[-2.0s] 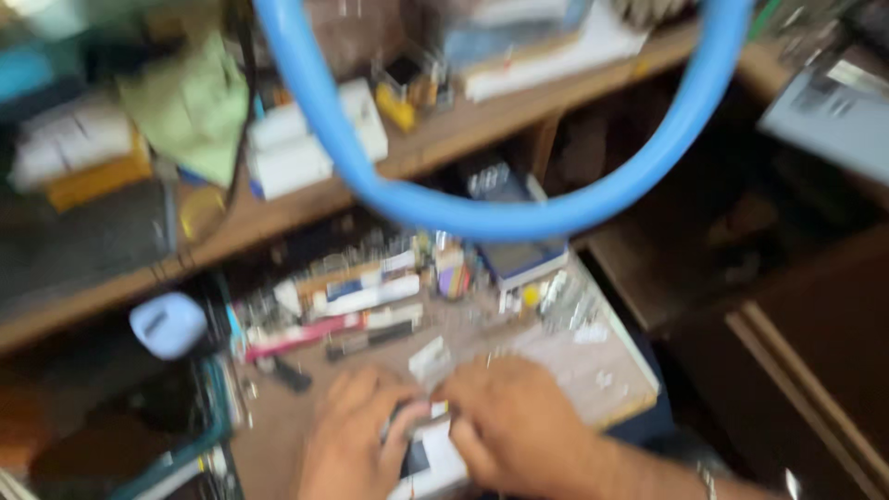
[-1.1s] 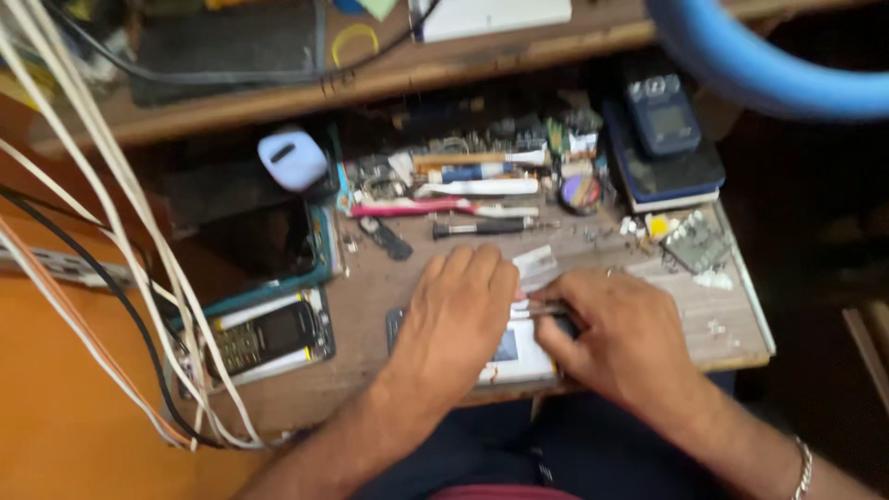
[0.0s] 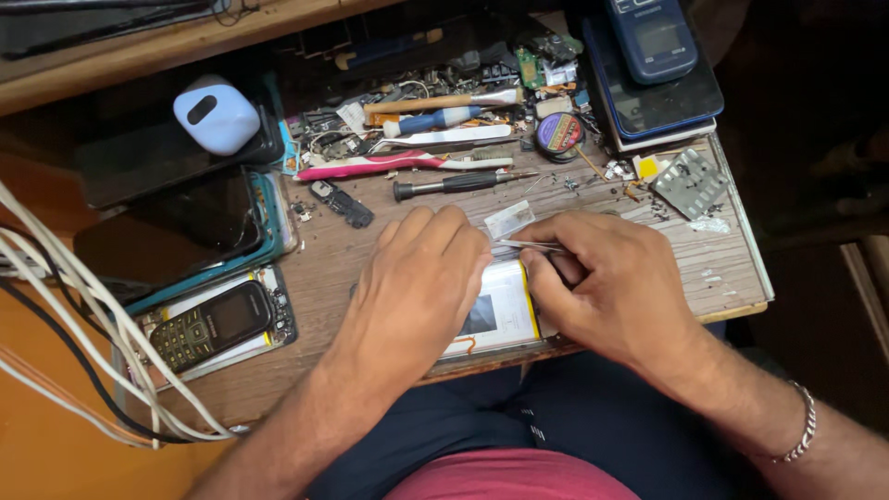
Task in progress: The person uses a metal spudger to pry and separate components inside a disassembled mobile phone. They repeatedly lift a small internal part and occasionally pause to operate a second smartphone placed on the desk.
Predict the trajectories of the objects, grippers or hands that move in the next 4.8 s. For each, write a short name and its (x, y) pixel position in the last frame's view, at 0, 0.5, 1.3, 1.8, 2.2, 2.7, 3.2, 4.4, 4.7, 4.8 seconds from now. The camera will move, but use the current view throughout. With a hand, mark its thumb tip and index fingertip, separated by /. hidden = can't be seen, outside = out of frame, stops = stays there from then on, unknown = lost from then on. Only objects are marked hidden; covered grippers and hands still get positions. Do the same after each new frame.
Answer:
metal tweezers: (545, 247) (539, 245) (550, 246) (640, 269) outside outside hidden (578, 230) stops
left hand: (485, 262)/(477, 259) (478, 260)/(471, 255) (458, 244)/(452, 245) (499, 248)/(477, 239) (482, 262)/(482, 229) (493, 265)/(496, 235) (475, 268)/(462, 253) (473, 366)/(445, 252) stops
right hand: (528, 258)/(532, 240) (525, 259)/(528, 239) (534, 261)/(542, 240) (598, 245)/(583, 229) outside outside (834, 264)/(772, 270) (530, 244)/(528, 236) (524, 245)/(520, 237) (523, 245)/(517, 237)

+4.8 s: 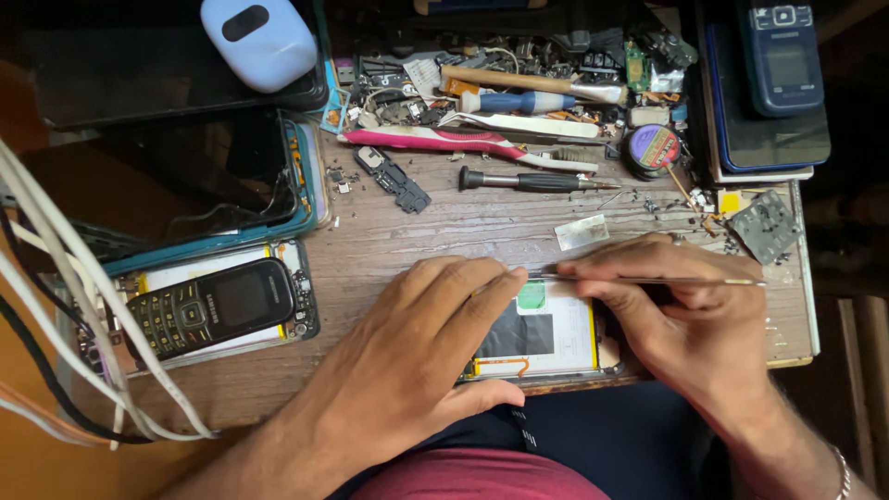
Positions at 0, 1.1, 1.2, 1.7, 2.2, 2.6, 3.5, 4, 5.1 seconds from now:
metal tweezers: (653, 281) (641, 282) (639, 281) (651, 287) (654, 285) (641, 275) outside hidden outside
left hand: (515, 408)/(509, 276) (518, 419)/(518, 274) (519, 416)/(520, 270) (521, 419)/(522, 269) (520, 422)/(521, 270) (527, 425)/(528, 276) (564, 295)/(558, 282) (521, 273)/(512, 265) (500, 243)/(479, 249)
right hand: (586, 282)/(582, 272) (593, 287)/(587, 280) (591, 287)/(587, 279) (588, 287)/(581, 279) (591, 286)/(589, 279) (594, 281)/(586, 274) (855, 325)/(809, 310) outside outside

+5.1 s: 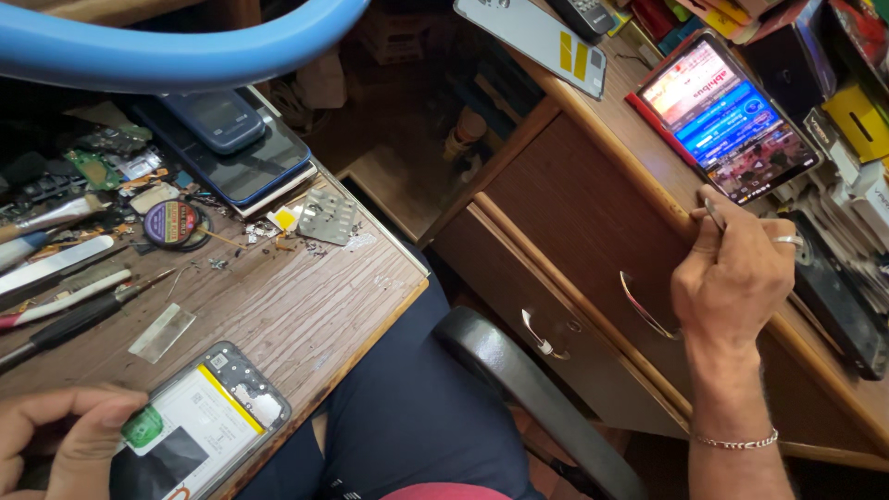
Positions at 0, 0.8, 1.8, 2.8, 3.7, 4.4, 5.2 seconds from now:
metal tweezers: (714, 214) (737, 195) hidden (180, 369) (185, 345) (191, 342) (178, 340)
left hand: (122, 397)/(122, 413) (100, 413)/(91, 433) (124, 387)/(129, 359) outside outside outside outside
right hand: (710, 209)/(705, 201) (733, 189)/(740, 159) unknown

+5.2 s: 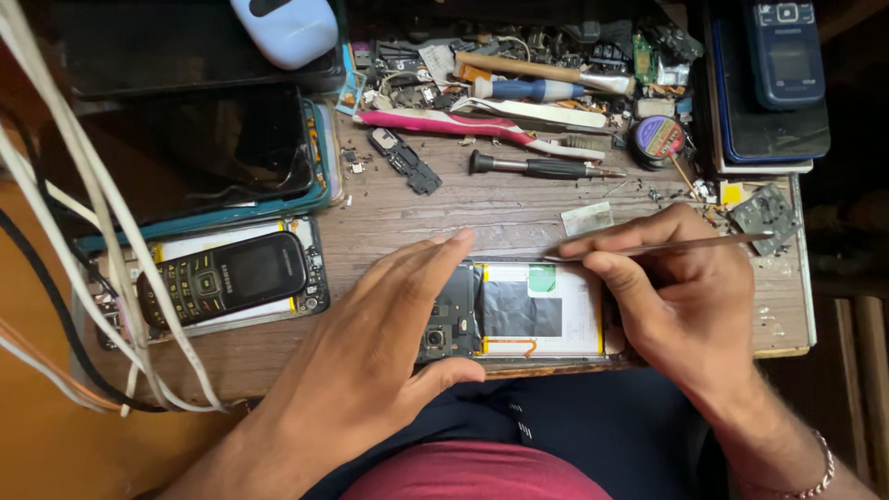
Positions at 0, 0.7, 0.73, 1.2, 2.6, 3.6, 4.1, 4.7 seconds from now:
metal tweezers: (660, 247) (639, 257) (640, 255) (643, 255) (655, 273) outside outside (649, 265)
left hand: (476, 376)/(456, 234) (477, 372)/(459, 230) (477, 373)/(458, 231) (498, 338)/(493, 244) (535, 271)/(534, 265) (664, 286)/(636, 270) (678, 302)/(727, 282) (474, 385)/(442, 221)
right hand: (598, 252)/(611, 246) (584, 261)/(590, 252) (586, 258)/(593, 250) (588, 261)/(598, 256) (587, 275)/(604, 266) outside/(873, 243) outside (586, 266)/(586, 253)

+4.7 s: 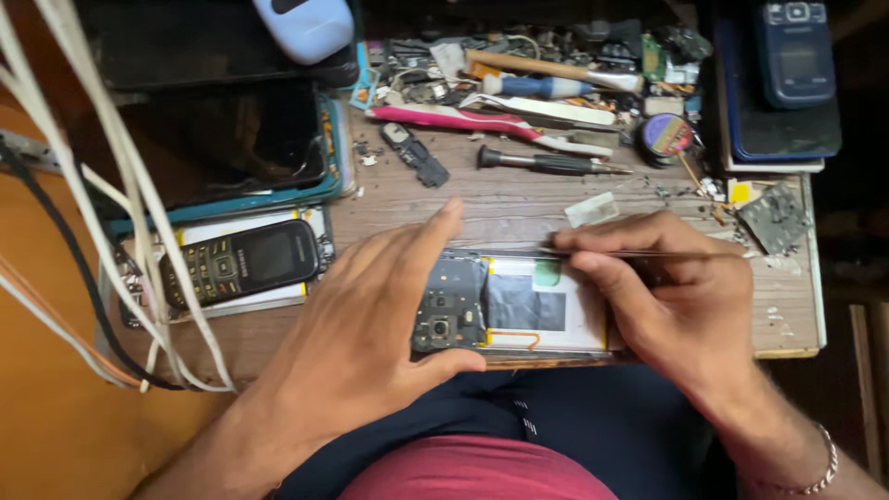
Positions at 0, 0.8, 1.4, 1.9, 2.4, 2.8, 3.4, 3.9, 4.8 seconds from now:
metal tweezers: (653, 254) (647, 245) (655, 243) (648, 252) (646, 246) (641, 254) (645, 241) (661, 232) (638, 250)
left hand: (476, 370)/(447, 205) (467, 354)/(443, 185) (473, 371)/(443, 198) (472, 364)/(451, 193) (473, 368)/(447, 196) (470, 366)/(446, 194) stops
right hand: (590, 256)/(590, 243) (585, 241)/(591, 237) (593, 247)/(599, 240) (581, 246)/(584, 241) (588, 246)/(591, 238) (580, 250)/(583, 245) (586, 245)/(591, 236) (599, 238)/(611, 230) (579, 250)/(581, 244)

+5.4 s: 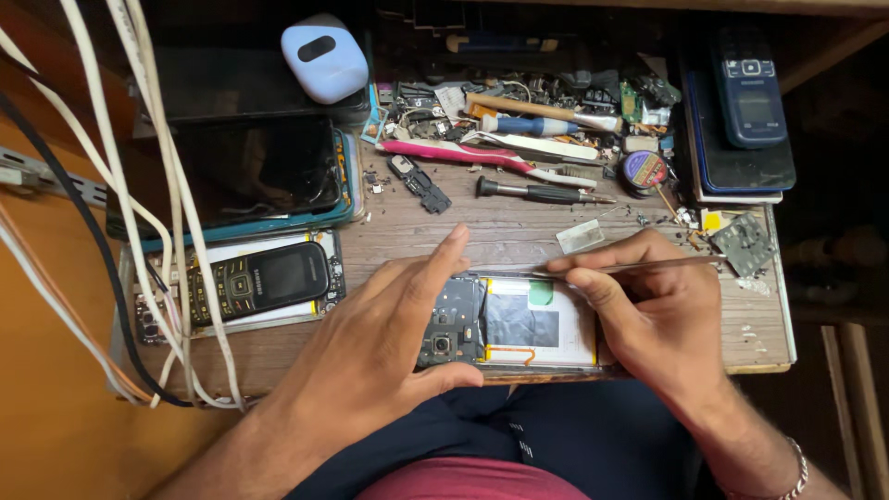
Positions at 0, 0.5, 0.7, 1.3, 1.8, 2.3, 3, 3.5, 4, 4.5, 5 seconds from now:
metal tweezers: (632, 267) (628, 270) (634, 270) (661, 268) (645, 280) (732, 306) (826, 324) (621, 271) stops
left hand: (478, 390)/(453, 231) (495, 351)/(476, 238) (536, 304)/(531, 264) (530, 280)/(534, 280) (532, 273)/(529, 273) (550, 238)/(515, 252) (538, 298)/(563, 235) (473, 386)/(447, 235) (470, 375)/(442, 227) stops
right hand: (578, 272)/(584, 267) (578, 274)/(585, 268) (578, 275)/(584, 270) (604, 269)/(615, 256) (585, 279)/(600, 262) (657, 279)/(682, 272) (717, 284)/(754, 279) (568, 270)/(576, 265) stops

